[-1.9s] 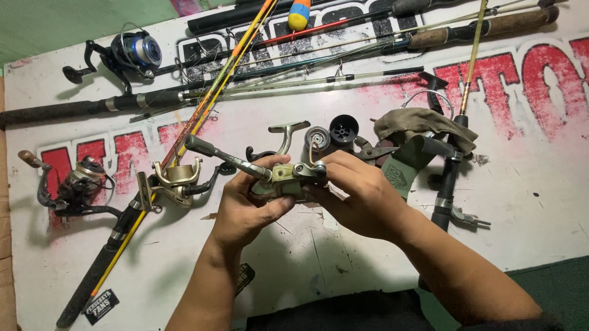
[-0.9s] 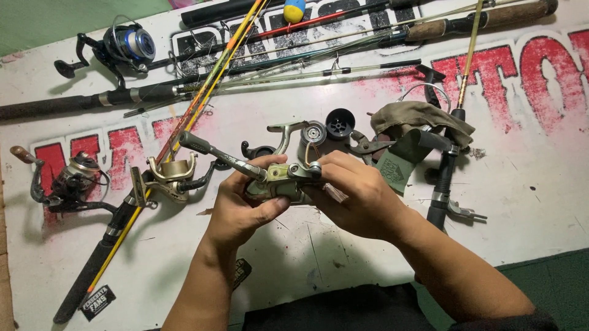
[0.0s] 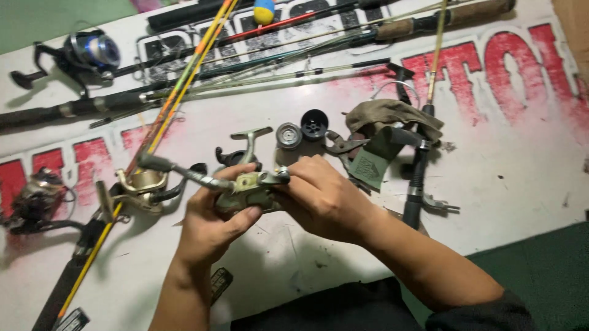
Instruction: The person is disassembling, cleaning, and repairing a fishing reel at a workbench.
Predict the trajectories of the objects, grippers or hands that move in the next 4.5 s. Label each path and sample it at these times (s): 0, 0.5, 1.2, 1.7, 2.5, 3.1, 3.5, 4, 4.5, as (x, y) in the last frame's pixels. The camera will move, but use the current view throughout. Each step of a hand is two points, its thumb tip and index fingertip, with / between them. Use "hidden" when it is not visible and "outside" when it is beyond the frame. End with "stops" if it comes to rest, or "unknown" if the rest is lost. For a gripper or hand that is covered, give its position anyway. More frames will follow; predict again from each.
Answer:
pale green and silver spinning reel without spool: (250, 190) (236, 182) (239, 182) (241, 180) (216, 185) (228, 191) (229, 189) (238, 187) (230, 187)
olive cleaning rag: (390, 115) (367, 116) (345, 104) (268, 177) (292, 210) (341, 148) (286, 165) (275, 182) (278, 191)
green printed sandpaper sheet: (373, 160) (373, 160) (356, 164) (342, 168) (327, 174) (328, 163) (335, 147) stops
left hand: (261, 212)/(251, 167) (241, 204)/(232, 164) (243, 206)/(236, 159) (242, 199)/(234, 165) (218, 202)/(202, 168) (221, 208)/(218, 167) (236, 209)/(232, 169) (242, 207)/(234, 170) (236, 207)/(227, 167)
right hand: (274, 190)/(279, 186) (372, 129)/(370, 116) (370, 114)/(370, 107) (282, 202)/(274, 184) (293, 215)/(298, 201) (323, 161)/(335, 152) (312, 180)/(311, 161) (298, 187)/(288, 177) (299, 195)/(290, 181)

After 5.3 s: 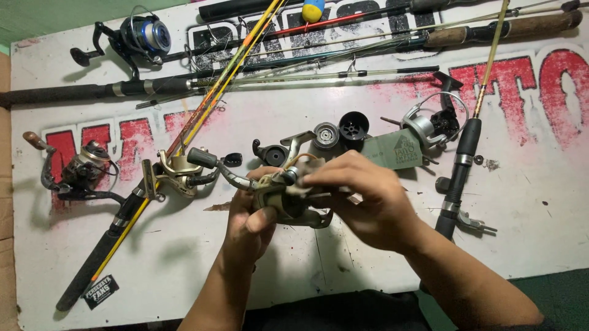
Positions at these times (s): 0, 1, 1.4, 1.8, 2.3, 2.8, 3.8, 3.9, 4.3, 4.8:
pale green and silver spinning reel without spool: (279, 194) (278, 197) (278, 200) (278, 199) (280, 197) (281, 192) (289, 196) stops
olive cleaning rag: (311, 179) (358, 149) (318, 186) (313, 200) (327, 196) (352, 194) (334, 201) (334, 202) (334, 202) (338, 203)
left hand: (272, 216)/(283, 171) (262, 210)/(278, 171) (267, 216)/(282, 177) (275, 216)/(282, 174) (280, 215)/(283, 175) (284, 208)/(281, 171) (289, 217)/(287, 175) stops
right hand: (313, 199)/(307, 184) (374, 184)/(384, 140) (319, 203)/(315, 187) (319, 216)/(309, 205) (336, 213)/(320, 188) (348, 199)/(331, 185) (319, 209)/(319, 197) (318, 210)/(320, 196) (317, 210)/(317, 193) (316, 213)/(322, 194)

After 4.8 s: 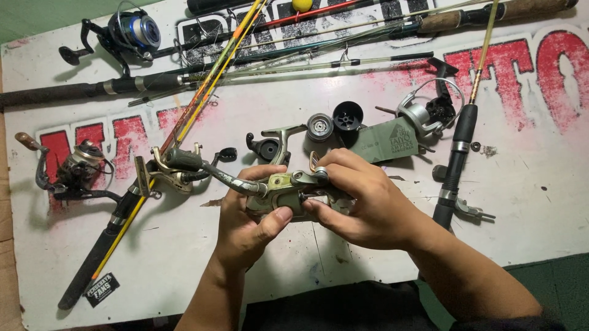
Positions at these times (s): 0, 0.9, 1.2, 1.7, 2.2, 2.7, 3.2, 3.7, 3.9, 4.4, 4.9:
olive cleaning rag: (331, 196) (333, 198) (332, 199) (335, 197) (337, 197) (334, 199) (335, 201) (338, 204) (333, 207) (333, 209) (335, 212)
left hand: (284, 215)/(283, 171) (286, 214)/(282, 168) (287, 215)/(283, 171) (284, 216)/(283, 171) (290, 216)/(285, 173) (291, 216)/(281, 175) (296, 214)/(284, 174) (297, 219)/(285, 177) stops
right hand: (308, 207)/(315, 187) (308, 199)/(304, 186) (309, 203)/(310, 189) (313, 204)/(311, 191) (306, 201)/(319, 203) (306, 202)/(324, 209) (306, 199)/(321, 204) (309, 201)/(318, 206) (304, 203)/(315, 203) (305, 202)/(311, 202) (307, 206)/(318, 211)

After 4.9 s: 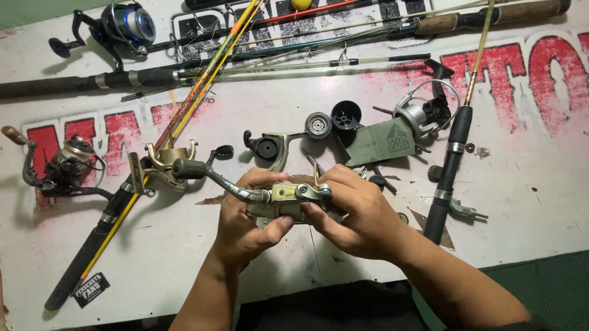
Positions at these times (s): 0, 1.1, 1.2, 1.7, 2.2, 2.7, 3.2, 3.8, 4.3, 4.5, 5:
right hand: (306, 204)/(317, 209) (305, 204)/(319, 204) (305, 204)/(319, 204) (305, 205)/(317, 201) (306, 205)/(312, 199) (306, 211)/(309, 197) (306, 206)/(311, 196) (308, 207)/(307, 197) (305, 204)/(311, 199) (305, 205)/(311, 195) (303, 206)/(306, 197)

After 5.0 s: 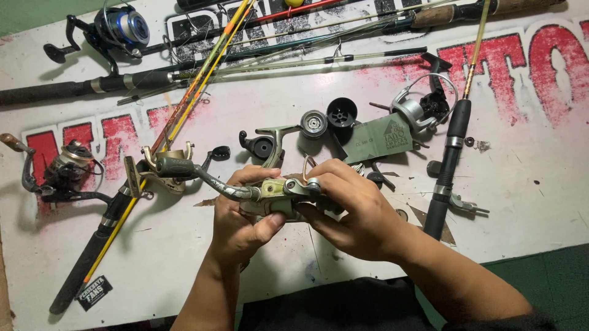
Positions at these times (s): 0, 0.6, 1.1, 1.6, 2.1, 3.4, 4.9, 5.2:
pale green and silver spinning reel without spool: (274, 198) (271, 196) (274, 194) (269, 193) (264, 190) (254, 185) (261, 201) (267, 200)
olive cleaning rag: (327, 204) (321, 205) (323, 201) (313, 205) (330, 196) (342, 182) (347, 181) (315, 194)
left hand: (283, 218)/(274, 173) (279, 217)/(273, 173) (280, 215)/(274, 173) (274, 211)/(275, 169) (260, 201)/(265, 163) (243, 204)/(251, 162) (241, 204)/(268, 174) (253, 210)/(269, 176)
right hand: (299, 204)/(302, 195) (295, 203)/(298, 196) (298, 200)/(305, 194) (298, 197)/(295, 193) (327, 209)/(313, 177) (329, 186)/(327, 171) (356, 173)/(345, 158) (312, 209)/(304, 187)

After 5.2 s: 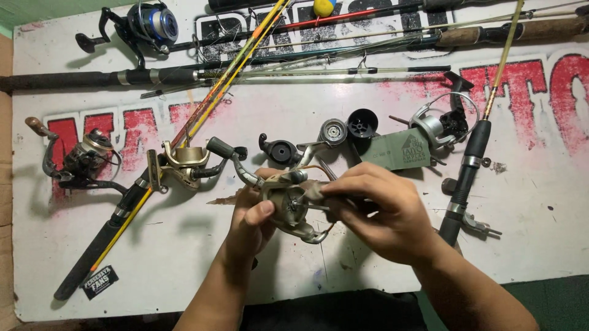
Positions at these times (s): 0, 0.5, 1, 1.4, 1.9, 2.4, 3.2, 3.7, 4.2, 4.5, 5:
pale green and silver spinning reel without spool: (283, 200) (276, 204) (271, 183) (285, 189) (273, 183) (285, 204) (268, 188) (277, 194) (270, 189) (268, 198) (272, 191)
olive cleaning rag: (333, 198) (359, 183) (352, 207) (366, 191) (371, 202) (371, 217) (380, 195) (370, 196) (372, 218) (396, 180) (372, 205)
left hand: (270, 209)/(287, 177) (264, 210)/(279, 171) (271, 197)/(267, 159) (294, 205)/(293, 163) (287, 198)/(275, 164) (292, 230)/(292, 184) (282, 202)/(270, 167) (289, 214)/(283, 172) (274, 203)/(266, 166) (271, 212)/(269, 170) (286, 207)/(279, 169)
right hand: (329, 212)/(324, 190) (357, 177)/(352, 164) (341, 209)/(330, 196) (348, 177)/(340, 171) (332, 214)/(336, 187) (348, 181)/(327, 170) (332, 209)/(339, 159) (341, 198)/(326, 168) (334, 230)/(330, 195) (353, 176)/(356, 151) (345, 196)/(328, 185)

